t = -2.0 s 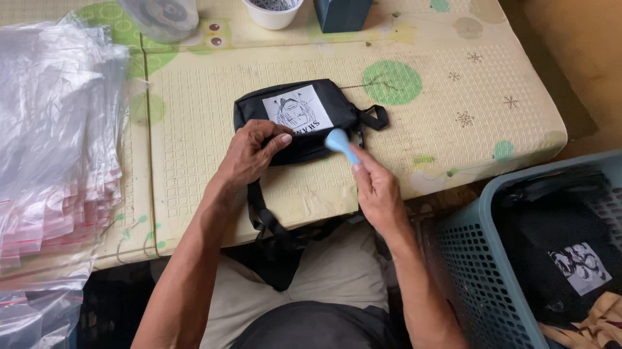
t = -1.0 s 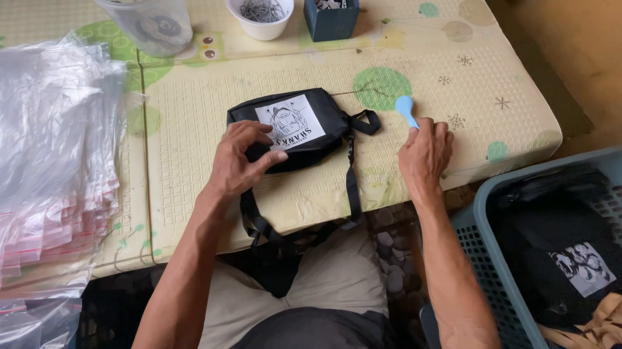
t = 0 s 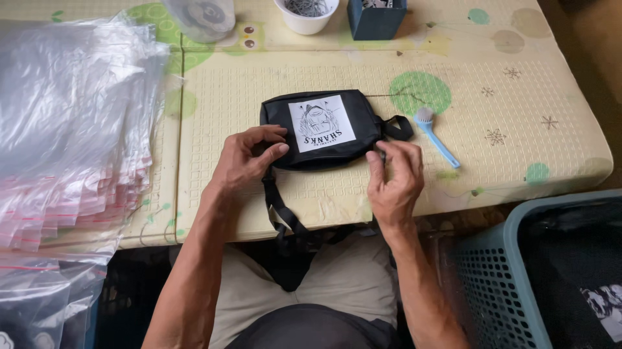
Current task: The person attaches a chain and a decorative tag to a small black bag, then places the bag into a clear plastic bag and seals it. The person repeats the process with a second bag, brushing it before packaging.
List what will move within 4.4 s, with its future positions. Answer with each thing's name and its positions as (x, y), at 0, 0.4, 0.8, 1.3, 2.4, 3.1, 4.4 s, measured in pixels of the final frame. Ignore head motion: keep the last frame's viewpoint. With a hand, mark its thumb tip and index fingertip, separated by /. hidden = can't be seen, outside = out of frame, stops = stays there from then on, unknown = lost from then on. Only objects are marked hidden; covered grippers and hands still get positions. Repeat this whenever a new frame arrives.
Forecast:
small black bag with white Shanks patch: (321, 128) (314, 125) (309, 122) (308, 122) (323, 121) (321, 118) (319, 117)
left hand: (287, 148)/(286, 142) (256, 160)/(275, 134) (249, 156)/(266, 131) (251, 155)/(267, 134) (322, 147)/(324, 137) (344, 130)/(341, 131) (346, 135)/(345, 133)
right hand: (374, 150)/(377, 144) (271, 168)/(272, 167) (261, 160)/(269, 157) (290, 163)/(292, 169) (364, 174)/(382, 162) (348, 154)/(344, 142) (374, 136)/(380, 128)

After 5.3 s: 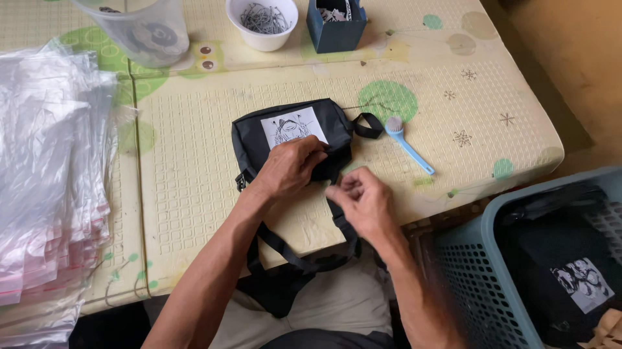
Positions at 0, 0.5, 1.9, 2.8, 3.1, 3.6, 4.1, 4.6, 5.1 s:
left hand: (322, 155)/(321, 154) (322, 157)/(322, 156) (324, 160)/(324, 161) (321, 156)/(319, 155) (269, 172)/(264, 160) (246, 207)/(233, 190) (215, 188)/(223, 188) (185, 194)/(205, 185) (228, 219)/(199, 198)
right hand: (326, 191)/(342, 186) (323, 177)/(335, 172) (343, 152)/(356, 143) (347, 148)/(355, 136) (349, 144)/(335, 128) (352, 143)/(336, 128) (350, 143)/(336, 126) stops

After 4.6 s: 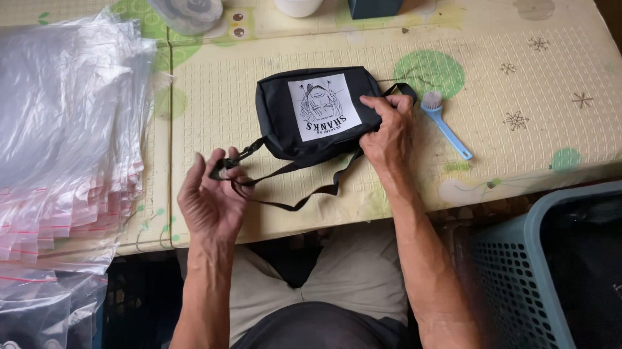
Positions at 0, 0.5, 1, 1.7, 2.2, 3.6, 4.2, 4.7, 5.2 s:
left hand: (197, 156)/(219, 150) (233, 184)/(212, 162) (249, 167)/(247, 155) (241, 184)/(230, 179) (349, 153)/(345, 132) (339, 129)/(342, 131) (341, 138)/(336, 134) (343, 141)/(337, 136) (345, 140)/(339, 139)
right hand: (371, 121)/(362, 99) (370, 119)/(360, 100) (370, 118)/(360, 99) (371, 120)/(360, 101) (376, 129)/(386, 88) (331, 135)/(365, 135) (369, 129)/(372, 125) (358, 140)/(360, 136) (367, 124)/(397, 90)

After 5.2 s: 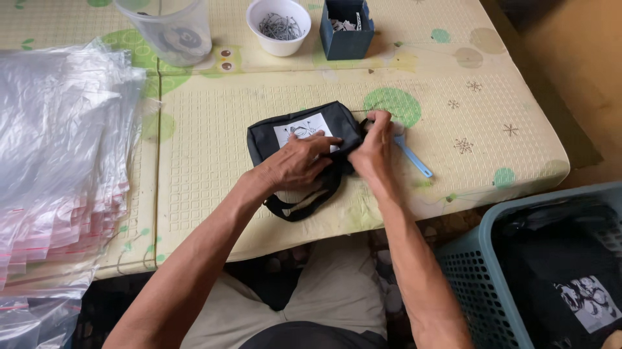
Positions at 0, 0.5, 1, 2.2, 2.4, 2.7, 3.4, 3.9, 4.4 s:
left hand: (330, 160)/(324, 159) (334, 160)/(328, 157) (333, 160)/(327, 157) (327, 182)/(328, 160) (323, 180)/(329, 160) (323, 184)/(329, 162) (329, 185)/(328, 159) (324, 176)/(322, 164) (323, 176)/(320, 162)
right hand: (347, 147)/(372, 119) (337, 170)/(354, 161) (333, 172)/(335, 164) (341, 166)/(347, 164) (351, 156)/(355, 154) (366, 149)/(366, 149) (336, 176)/(352, 167) (346, 168)/(353, 167) (348, 154)/(353, 155)

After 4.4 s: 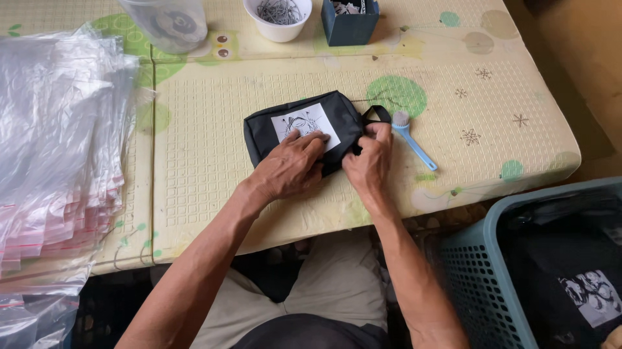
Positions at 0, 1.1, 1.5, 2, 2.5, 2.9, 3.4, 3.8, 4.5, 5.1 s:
left hand: (322, 170)/(319, 156) (302, 183)/(300, 169) (299, 181)/(296, 171) (304, 161)/(295, 172) (338, 166)/(335, 158) (327, 174)/(328, 167) (347, 165)/(342, 156) (341, 159)/(339, 158) (333, 153)/(336, 151) (326, 148)/(329, 141)
right hand: (348, 147)/(354, 148) (309, 178)/(318, 173) (324, 175)/(331, 170) (345, 168)/(353, 167) (351, 168)/(358, 165) (362, 156)/(371, 153) (364, 156)/(368, 156) (363, 154)/(355, 144) (353, 153)/(346, 142) (324, 21)/(319, 20)

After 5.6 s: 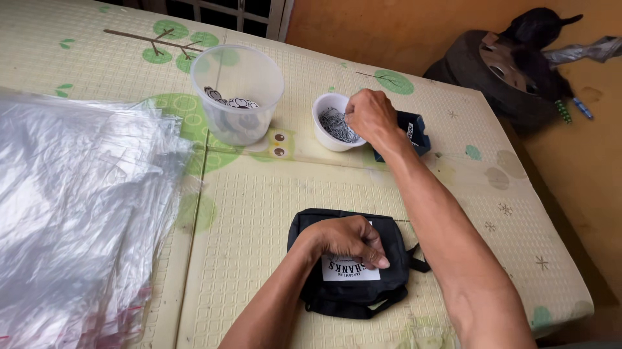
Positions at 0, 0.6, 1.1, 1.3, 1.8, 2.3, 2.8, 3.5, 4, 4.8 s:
thin metal ball chain: hidden hidden (354, 113) (351, 110) (363, 100) (369, 157) (354, 186) (351, 200) (353, 197) (368, 198)
left hand: (385, 269)/(382, 261) (385, 266)/(381, 259) (385, 262)/(380, 257) (385, 262)/(379, 257) (386, 252)/(382, 252) (365, 170)/(348, 162) (352, 179)/(340, 170) (347, 171)/(329, 164) (352, 166)/(336, 163) (369, 188)/(356, 172)
right hand: (351, 118)/(346, 118) (347, 120)/(342, 125) (360, 107)/(356, 111) (360, 101)/(357, 105) (373, 81)/(373, 90) (384, 135)/(382, 144) (394, 179)/(376, 199) (356, 192)/(354, 191) (351, 192)/(351, 187) (382, 204)/(371, 201)

